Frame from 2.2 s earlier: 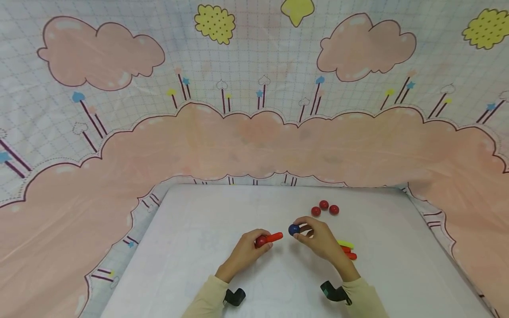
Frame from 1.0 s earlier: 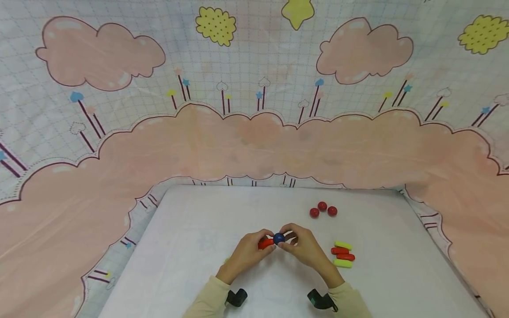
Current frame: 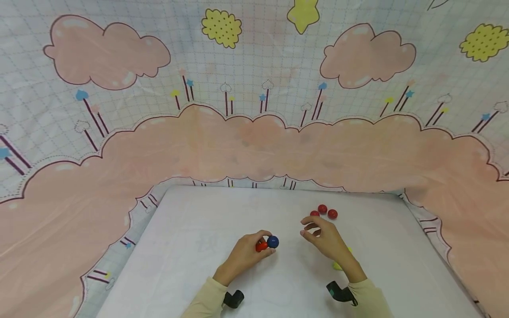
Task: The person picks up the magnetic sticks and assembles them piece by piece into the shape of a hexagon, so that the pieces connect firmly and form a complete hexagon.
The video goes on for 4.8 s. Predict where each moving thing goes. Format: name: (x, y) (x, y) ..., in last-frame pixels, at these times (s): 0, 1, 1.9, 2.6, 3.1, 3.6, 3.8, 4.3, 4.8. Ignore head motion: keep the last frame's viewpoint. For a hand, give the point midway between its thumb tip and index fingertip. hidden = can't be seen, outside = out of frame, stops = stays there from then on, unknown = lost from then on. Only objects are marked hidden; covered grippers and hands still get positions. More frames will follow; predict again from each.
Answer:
red magnetic ball: (332, 214) (332, 214) (332, 214) (334, 214) (334, 216) (334, 214) (333, 213) (324, 212) (315, 220)
right hand: (295, 228) (328, 217) (331, 211) (330, 214) (329, 215) (329, 214) (328, 214) (319, 213) (310, 220)

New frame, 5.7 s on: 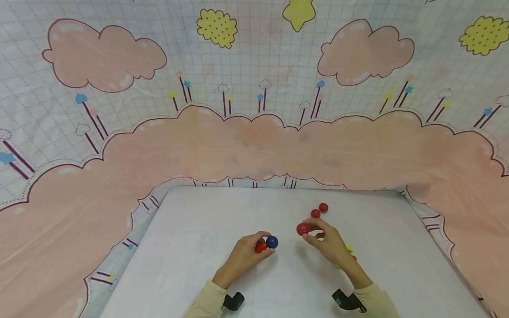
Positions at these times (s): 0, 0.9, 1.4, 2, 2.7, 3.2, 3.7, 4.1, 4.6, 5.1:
blue magnetic ball: (272, 242) (272, 242) (272, 242) (272, 243) (273, 241) (271, 246) (261, 245) (266, 243) hidden hidden
red magnetic ball: (302, 229) (319, 232) (321, 234) (321, 234) (321, 234) (321, 234) (321, 234) (291, 232) (283, 236) (274, 235)
yellow magnetic stick: (350, 248) hidden hidden (341, 244) (283, 248) (287, 244) (274, 241) (277, 239) (271, 242) (263, 242)
right hand: (298, 230) (314, 232) (326, 238) (335, 241) (271, 248) (275, 243) (313, 232) (285, 234) (280, 236) (308, 238)

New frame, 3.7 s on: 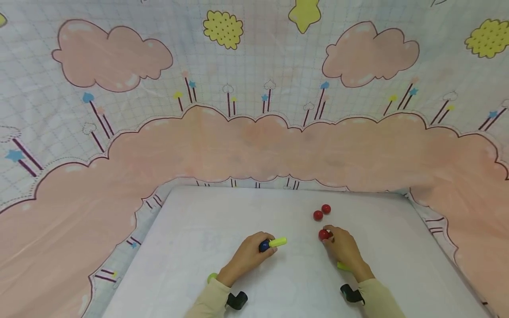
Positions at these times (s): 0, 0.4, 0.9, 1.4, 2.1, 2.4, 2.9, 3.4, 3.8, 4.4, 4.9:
red magnetic ball: (324, 235) (294, 233) (286, 237) (277, 235) stops
yellow magnetic stick: (278, 242) (281, 239) (274, 243) (266, 242) stops
red magnetic stick: (344, 253) (344, 253) (344, 253) (344, 253) (344, 253) (344, 253) (342, 252) (335, 242) (325, 234) (311, 231) (302, 232)
right hand: (316, 233) (288, 235) (283, 237) (311, 239) (342, 247) (343, 250) (340, 253) (333, 242) (323, 234) (308, 232) (298, 233)

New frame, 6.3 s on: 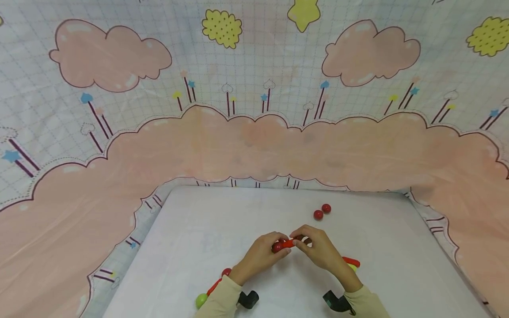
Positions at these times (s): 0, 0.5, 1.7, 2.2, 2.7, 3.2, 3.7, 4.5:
red magnetic ball: (318, 215) (318, 215) (317, 215) (315, 215) (313, 213) (310, 216) (302, 226) (295, 234)
left hand: (284, 246) (280, 244) stops
right hand: (287, 240) (295, 238) (313, 211) (310, 214) (308, 212) (304, 216) (296, 225) (293, 234)

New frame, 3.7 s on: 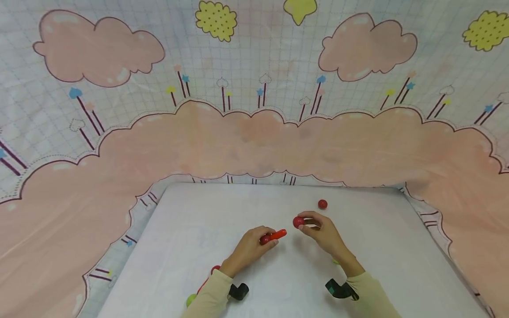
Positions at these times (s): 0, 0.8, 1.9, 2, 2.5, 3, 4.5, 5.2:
magnetic stick and ball chain: (216, 269) (216, 270) (214, 269) (214, 269) (212, 270) (212, 270) (214, 269) (263, 241)
red magnetic ball: (298, 222) (292, 230) stops
red magnetic stick: (344, 257) (344, 257) (341, 255) (342, 255) (341, 250) (334, 235) (306, 225) (304, 225)
yellow magnetic stick: (336, 261) hidden (336, 260) (337, 260) (337, 254) (332, 243) hidden hidden
left hand: (272, 238) (273, 240) (270, 241) (270, 241) (270, 242) (270, 242) (271, 240) (261, 238)
right hand: (293, 221) (290, 230) (334, 254) (336, 255) (336, 253) (328, 238) (300, 225) (299, 224)

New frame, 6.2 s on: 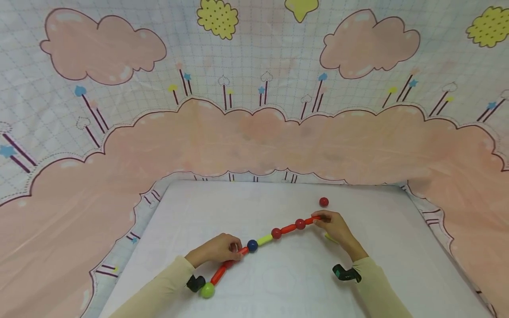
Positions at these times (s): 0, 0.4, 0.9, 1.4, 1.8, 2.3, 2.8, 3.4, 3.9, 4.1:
magnetic stick and ball chain: (243, 252) (244, 238) (244, 229) (243, 232) (242, 232) (241, 231) (242, 229) (241, 231) (239, 238) (239, 242)
blue magnetic ball: (253, 245) (252, 232) (250, 221) (251, 217) (248, 216) (246, 220) (243, 219) (241, 222) (235, 231) (234, 235)
red magnetic ball: (276, 233) (276, 225) (274, 219) (274, 218) (270, 215) (266, 213) (266, 212) (263, 214) (255, 217) (253, 219)
yellow magnetic stick: (265, 239) (265, 229) (262, 220) (262, 220) (259, 217) (255, 216) (255, 216) (253, 218) (246, 223) (244, 227)
red magnetic stick: (288, 229) (288, 222) (286, 217) (286, 218) (282, 217) (277, 216) (278, 215) (275, 216) (267, 217) (265, 218)
red magnetic ball: (300, 224) (300, 218) (298, 217) (298, 218) (293, 219) (288, 219) (289, 219) (286, 219) (279, 217) (277, 217)
red magnetic stick: (312, 220) (312, 215) (309, 215) (309, 218) (304, 221) (300, 222) (300, 222) (298, 222) (290, 217) (288, 216)
left hand: (237, 256) (239, 243) (241, 228) (253, 221) (250, 219) (242, 215) (231, 245) (239, 257) (247, 261) (250, 263)
right hand: (307, 218) (307, 214) (305, 215) (305, 217) (301, 221) (296, 223) (295, 223) (293, 222) (286, 217) (285, 216)

